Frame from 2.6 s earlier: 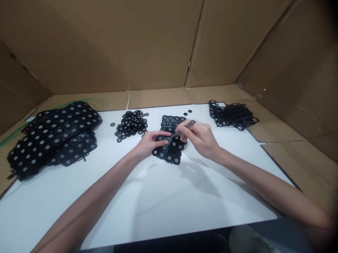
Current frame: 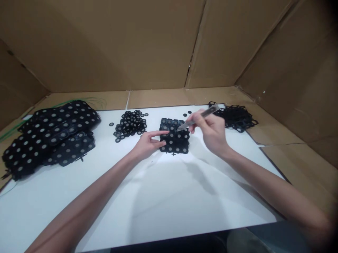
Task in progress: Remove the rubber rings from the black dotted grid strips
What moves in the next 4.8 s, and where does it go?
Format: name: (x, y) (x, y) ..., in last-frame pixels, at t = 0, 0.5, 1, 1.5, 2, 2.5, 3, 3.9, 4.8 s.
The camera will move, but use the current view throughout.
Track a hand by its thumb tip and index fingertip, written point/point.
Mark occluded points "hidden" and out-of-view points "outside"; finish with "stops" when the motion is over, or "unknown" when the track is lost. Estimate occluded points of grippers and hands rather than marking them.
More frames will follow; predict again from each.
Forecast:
slim metal craft knife: (198, 117) (179, 133) (179, 133) (175, 134) (173, 137) (186, 131) (189, 132) (185, 134) (181, 138)
left hand: (167, 144)/(168, 134) (167, 144)/(169, 133) (166, 145)/(169, 134) (166, 145)/(171, 134) (166, 144)/(172, 135) (165, 143)/(170, 130) (171, 145)/(173, 135) (174, 148)/(175, 135) (175, 147)/(177, 135)
right hand: (195, 116)/(187, 124) (177, 134)/(174, 141) (176, 133)/(172, 140) (170, 136)/(166, 139) (168, 139)/(163, 141) (185, 129)/(179, 136) (187, 130)/(182, 138) (183, 134)/(181, 144) (177, 140)/(172, 143)

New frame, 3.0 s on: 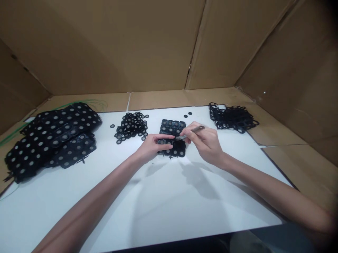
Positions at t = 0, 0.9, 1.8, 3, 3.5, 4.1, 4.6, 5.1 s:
slim metal craft knife: (190, 134) (186, 136) (183, 139) (196, 123) (198, 124) (191, 145) (185, 144) (182, 145)
left hand: (172, 147)/(174, 137) (175, 150)/(176, 136) (176, 148)/(178, 137) (174, 144)/(174, 129) (171, 154)/(169, 141) (171, 158)/(170, 141) (172, 160)/(172, 142) (171, 155)/(172, 140)
right hand: (188, 132)/(183, 140) (184, 136)/(182, 145) (178, 142)/(173, 144) (184, 131)/(189, 130) (187, 129)/(190, 122) (191, 143)/(182, 147) (184, 144)/(178, 151) (181, 146)/(174, 150)

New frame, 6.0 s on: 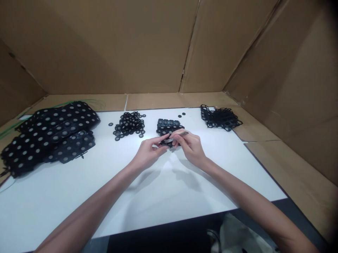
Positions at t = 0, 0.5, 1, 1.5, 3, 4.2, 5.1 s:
slim metal craft knife: (177, 137) (177, 137) (177, 140) hidden (191, 127) (181, 137) (182, 137)
right hand: (177, 136)/(171, 141) (177, 136)/(172, 141) (173, 142)/(168, 145) (171, 142)/(165, 145) (196, 120)/(190, 126) (180, 137)/(175, 142) (178, 137)/(175, 141)

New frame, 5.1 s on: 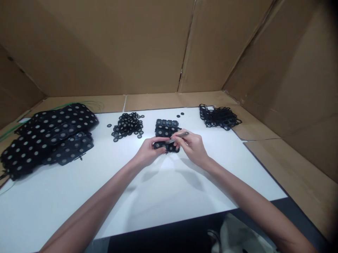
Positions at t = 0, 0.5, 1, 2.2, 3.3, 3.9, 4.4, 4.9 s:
black dotted rubber grid strip: (167, 137) (166, 137) (167, 136) (167, 135) (170, 164) (160, 149) (155, 150) (151, 156)
slim metal craft knife: (178, 137) (180, 136) (178, 137) (193, 133) (201, 141) stops
left hand: (167, 149)/(169, 140) (166, 148)/(169, 139) (166, 148)/(170, 141) (166, 148)/(166, 138) (169, 192)/(172, 187) (142, 129)/(144, 137) (146, 126)/(147, 126) (148, 134)/(148, 135)
right hand: (176, 138)/(173, 141) (175, 139)/(173, 139) (172, 139)/(171, 142) (197, 133)/(192, 132) (167, 133)/(169, 133) (172, 122)/(173, 104) (160, 126)/(155, 117) (156, 136)/(151, 132)

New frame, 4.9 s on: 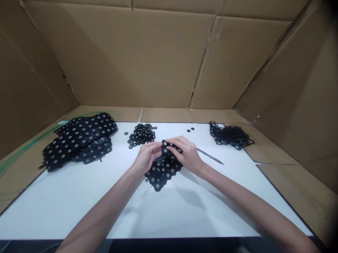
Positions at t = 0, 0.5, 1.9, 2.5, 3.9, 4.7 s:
left hand: (162, 144)/(162, 145) (163, 147)/(163, 148) (167, 146)/(165, 152) (164, 144)/(164, 148) (170, 151)/(171, 153) (169, 150)/(169, 149)
right hand: (169, 147)/(165, 143) (169, 149)/(166, 146) (171, 153)/(166, 153) (167, 155)/(165, 150) (172, 150)/(169, 150) (174, 140)/(172, 144)

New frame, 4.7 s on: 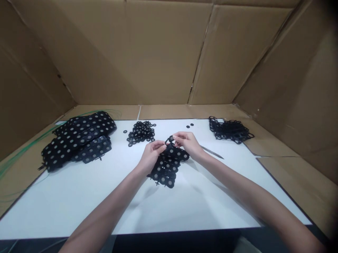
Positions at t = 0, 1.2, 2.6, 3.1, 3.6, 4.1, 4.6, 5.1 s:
pair of black rubber rings: hidden hidden hidden (197, 136) (188, 141) (191, 140) (189, 142) hidden
left hand: (168, 147)/(168, 146) (162, 148)/(165, 145) (170, 150)/(168, 145) (168, 150)/(164, 145) (164, 152)/(164, 140) (164, 150)/(164, 147) (165, 149)/(165, 146) (169, 155)/(167, 150)
right hand: (172, 137)/(171, 140) (175, 146)/(170, 149) (178, 139)/(178, 146) (196, 134)/(195, 136) (188, 135)/(189, 138) (190, 134)/(188, 135) (190, 134)/(187, 135) (170, 152)/(166, 147)

